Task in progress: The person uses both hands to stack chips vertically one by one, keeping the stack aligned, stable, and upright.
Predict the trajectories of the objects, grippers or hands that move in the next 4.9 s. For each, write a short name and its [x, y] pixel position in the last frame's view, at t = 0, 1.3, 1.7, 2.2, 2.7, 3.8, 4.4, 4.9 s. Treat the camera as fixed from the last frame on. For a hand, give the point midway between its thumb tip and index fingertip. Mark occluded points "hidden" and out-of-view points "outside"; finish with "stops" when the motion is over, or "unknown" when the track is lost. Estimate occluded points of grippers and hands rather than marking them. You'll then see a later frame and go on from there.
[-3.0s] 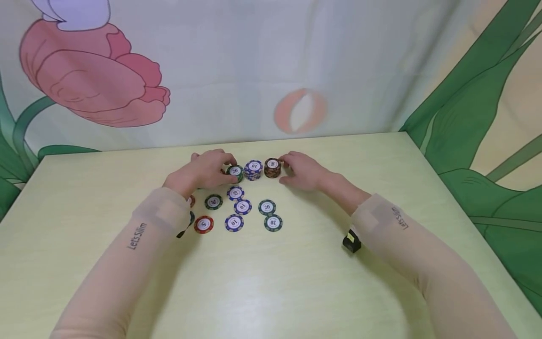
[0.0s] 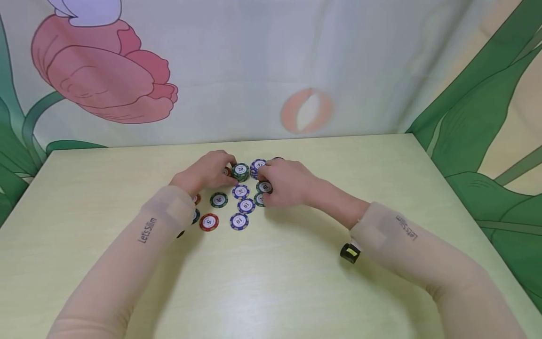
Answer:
green poker chip: [264, 187] [241, 169] [240, 169] [239, 169] [239, 169] [239, 169] hidden hidden
green poker chip: [260, 200] [260, 200] [260, 200] [260, 200] [260, 196] [247, 173] [239, 168] [238, 168]
right hand: [260, 188] [238, 171] [239, 169] [244, 167] [257, 196] [246, 176] [241, 171] [234, 170]

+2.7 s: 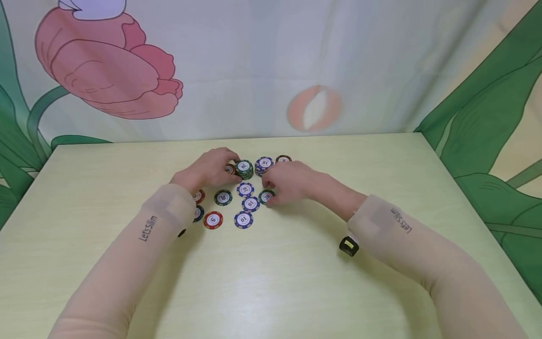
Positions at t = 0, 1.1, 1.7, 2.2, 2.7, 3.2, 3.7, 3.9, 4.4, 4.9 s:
green poker chip: [267, 197] [253, 172] [245, 166] stops
left hand: [238, 171] [238, 171] [238, 172] [239, 169] [239, 169] [237, 171] [239, 169] [238, 167] [240, 207] [245, 217]
right hand: [262, 194] [251, 173] [245, 169] [239, 167] [239, 167] [241, 165] [257, 166] stops

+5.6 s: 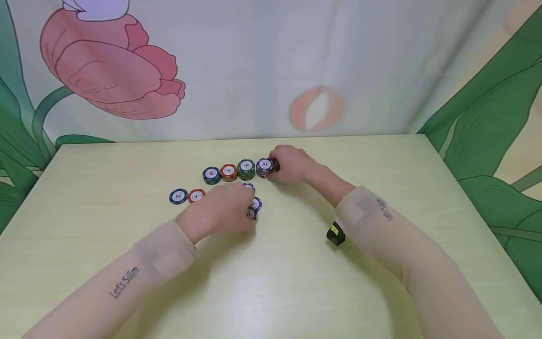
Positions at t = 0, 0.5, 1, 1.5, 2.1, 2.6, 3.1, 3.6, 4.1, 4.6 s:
purple poker chip: [252, 214] [257, 174] [262, 165] stops
purple poker chip: [256, 203] [256, 203] [256, 203] [256, 203] [256, 203] [256, 203] [256, 205] [258, 202] [258, 202] [260, 192]
left hand: [245, 211] [253, 176] [259, 168] [260, 165] [257, 169] [256, 167] [254, 198] [255, 199] [255, 201] [257, 190]

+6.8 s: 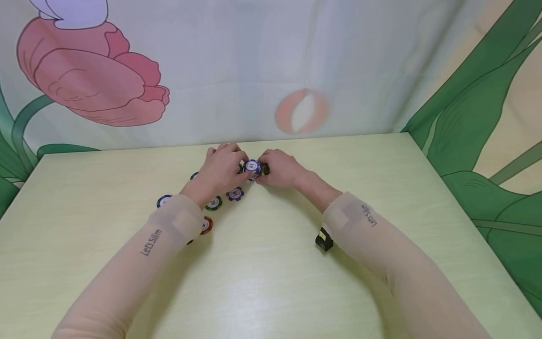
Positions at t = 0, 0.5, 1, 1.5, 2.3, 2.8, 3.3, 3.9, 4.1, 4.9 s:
purple poker chip: [235, 194] [235, 194] [235, 194] [238, 195] [242, 196] [245, 198] [248, 193] [246, 166] [248, 165] [252, 165]
left hand: [247, 170] [248, 169] [245, 173] [240, 190] [238, 196] [238, 195] [240, 192] [242, 171] stops

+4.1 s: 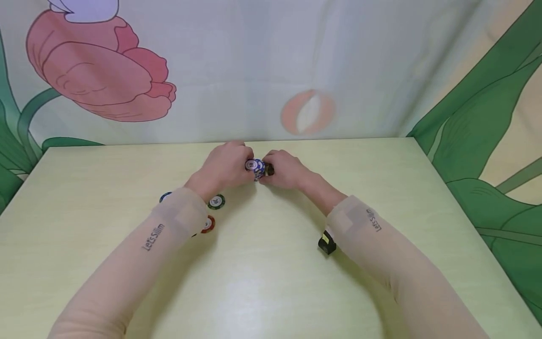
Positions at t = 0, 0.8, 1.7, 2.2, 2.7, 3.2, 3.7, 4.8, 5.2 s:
red poker chip: [208, 224] [208, 224] [208, 224] [208, 224] [208, 224] [208, 224] [208, 223] [208, 224] [206, 201]
left hand: [246, 170] [249, 170] [244, 168] [223, 171] [208, 179] [205, 204] [207, 218] [203, 222] [207, 201]
right hand: [257, 174] [257, 174] [257, 174] [257, 174] [253, 169] [234, 171] [235, 175] [225, 177] [225, 178]

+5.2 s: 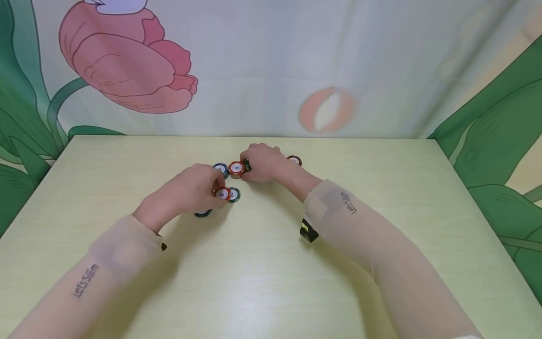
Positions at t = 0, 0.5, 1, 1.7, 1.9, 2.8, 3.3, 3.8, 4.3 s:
red poker chip: [222, 194] [227, 173] [232, 168] [233, 168] stops
left hand: [223, 194] [229, 177] [233, 173] [227, 170] [229, 172] [229, 171] [230, 191] [231, 197] [230, 196]
right hand: [240, 172] [241, 173] [241, 173] [240, 173] [240, 173] [243, 171] [251, 167] [257, 172] [257, 172]

